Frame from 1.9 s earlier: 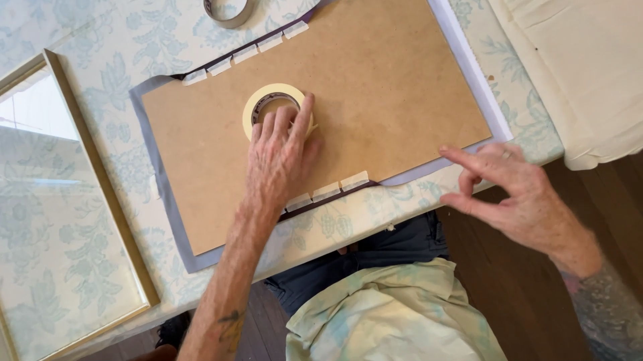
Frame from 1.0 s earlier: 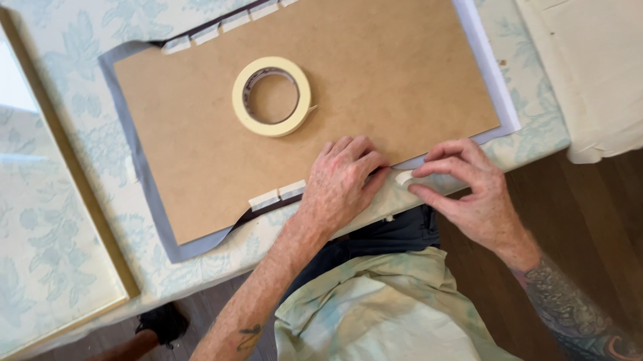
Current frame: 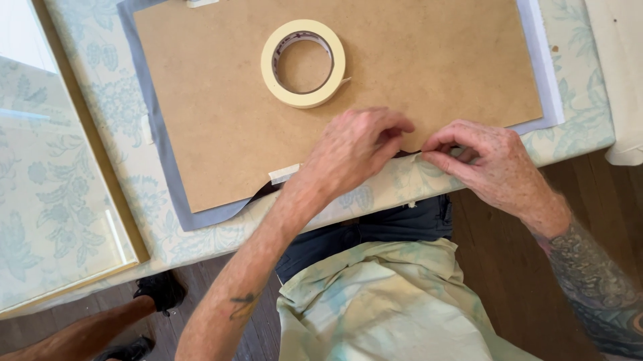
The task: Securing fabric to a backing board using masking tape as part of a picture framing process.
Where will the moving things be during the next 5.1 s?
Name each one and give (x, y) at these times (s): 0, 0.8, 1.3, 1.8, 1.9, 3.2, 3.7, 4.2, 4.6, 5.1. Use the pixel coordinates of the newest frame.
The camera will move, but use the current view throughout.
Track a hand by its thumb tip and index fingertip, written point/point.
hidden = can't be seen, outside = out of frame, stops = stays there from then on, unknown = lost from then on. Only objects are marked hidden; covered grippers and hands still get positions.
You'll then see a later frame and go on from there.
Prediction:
short strip of masking tape: (419, 156) (428, 151) (436, 146) (415, 149) stops
left hand: (398, 137)/(408, 133) (435, 216)/(420, 169) (433, 207)/(430, 162) (440, 201)/(443, 154) (433, 191)/(447, 153) (464, 227)/(475, 166) (465, 228)/(475, 165) (471, 222)/(465, 154) (470, 214)/(458, 153) (456, 214)/(449, 191)
right hand: (426, 159)/(427, 151) (437, 150)/(436, 146) (447, 144)/(450, 140) (420, 146)/(426, 144) (414, 147)/(420, 143) (407, 148)/(417, 142) (407, 152)/(416, 143) (406, 152)/(416, 144) (411, 151)/(414, 140) (416, 148)/(417, 134)

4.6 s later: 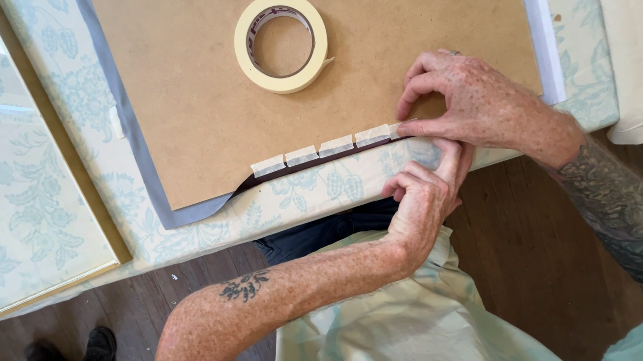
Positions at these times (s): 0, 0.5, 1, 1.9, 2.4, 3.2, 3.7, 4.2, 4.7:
left hand: (465, 197)/(453, 133) (450, 199)/(443, 175) (411, 169)/(398, 125) (393, 130)/(387, 130) (388, 121)/(385, 131) (388, 128)/(385, 129) (389, 128)/(384, 132) (398, 128)/(383, 130) (398, 124)/(386, 121)
right hand: (402, 132)/(405, 120) (407, 129)/(408, 114) (419, 142)/(424, 115) (416, 138)/(414, 124) (413, 138)/(425, 127) (410, 137)/(427, 116) (409, 133)/(426, 119) (404, 133)/(426, 117) (402, 133)/(427, 119)

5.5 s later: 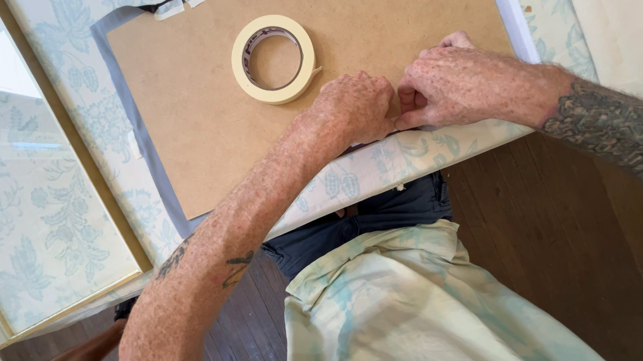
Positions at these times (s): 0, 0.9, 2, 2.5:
left hand: (394, 121)/(380, 118) (379, 127)/(365, 129) (186, 157)/(175, 137) (179, 197)/(174, 175)
right hand: (394, 128)/(431, 121) (409, 123)/(423, 108) (534, 83)/(528, 50) (548, 89)/(521, 64)

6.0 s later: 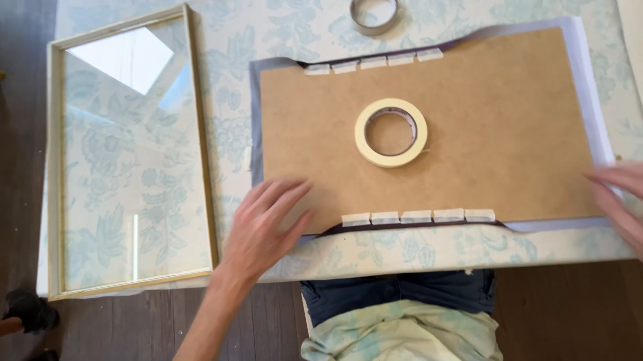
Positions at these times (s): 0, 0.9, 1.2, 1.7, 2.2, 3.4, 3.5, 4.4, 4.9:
roll of cream masking tape: (391, 132) (382, 144) (388, 144) (393, 147) (374, 125) (371, 134) stops
short strip of masking tape: hidden (430, 166) (438, 164) (441, 162) hidden (536, 229) (531, 224) (512, 218) (513, 216)
left hand: (312, 208)/(310, 186) (404, 169)/(422, 153) (419, 171)/(433, 155) (432, 161)/(433, 160) (411, 142)/(415, 136) (507, 214)/(496, 215) (506, 213)/(498, 212) (494, 226)/(500, 211) (490, 208)/(492, 209)
right hand: (596, 188)/(588, 174) (445, 170)/(444, 158) (429, 167)/(437, 151) (438, 163)/(443, 156) (402, 237)/(415, 242) (543, 237)/(545, 231) (540, 229)/(542, 225) (524, 220)/(527, 218) (522, 218)/(528, 214)

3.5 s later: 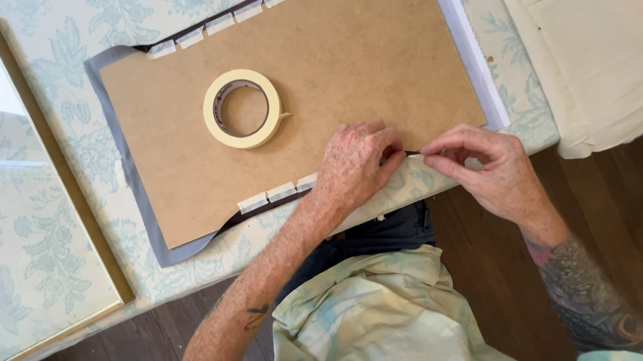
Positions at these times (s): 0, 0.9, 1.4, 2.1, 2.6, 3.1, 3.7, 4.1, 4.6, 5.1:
short strip of masking tape: (416, 158) (403, 156) (402, 154) (398, 159) (406, 148) (401, 176) (398, 169) (397, 165) (399, 163) (405, 158)
left hand: (400, 152)/(394, 153) (391, 170)/(389, 153) (386, 151)/(388, 152) (391, 159)/(372, 138) (381, 176)/(379, 162) (393, 184)/(386, 161) (396, 172)/(395, 154) (396, 169)/(396, 152) (394, 167)/(401, 150) (392, 164)/(403, 135)
right hand: (426, 161)/(424, 157) (412, 155)/(416, 152) (411, 153)/(415, 148) (410, 172)/(411, 166) (413, 147)/(420, 142) (411, 174)/(411, 172) (407, 169)/(418, 162) (407, 162)/(413, 154) (408, 159)/(412, 150) (408, 165)/(412, 135)

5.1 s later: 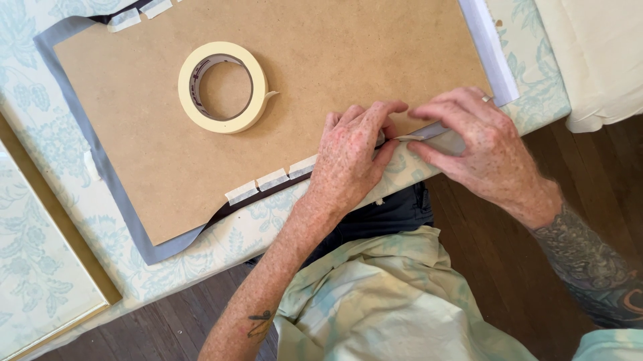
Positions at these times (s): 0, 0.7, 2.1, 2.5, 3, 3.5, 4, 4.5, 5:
short strip of masking tape: (407, 138) (408, 131) (400, 131) (402, 128) (398, 127) (396, 129) (403, 125) (397, 128) (396, 126)
left hand: (392, 145)/(404, 112) (394, 134)/(385, 136) (382, 159)/(379, 135) (388, 132)/(382, 138) (389, 130)/(380, 136) (374, 128)/(380, 133) (406, 127)/(383, 138) (391, 127)/(380, 133) (384, 126)/(378, 132)
right hand: (411, 145)/(415, 112) (414, 138)/(422, 128) (410, 134)/(422, 128) (413, 134)/(420, 124) (401, 128)/(422, 126) (404, 128)/(421, 127) (404, 129)/(421, 124) (402, 127)/(420, 126) (398, 130)/(424, 124)

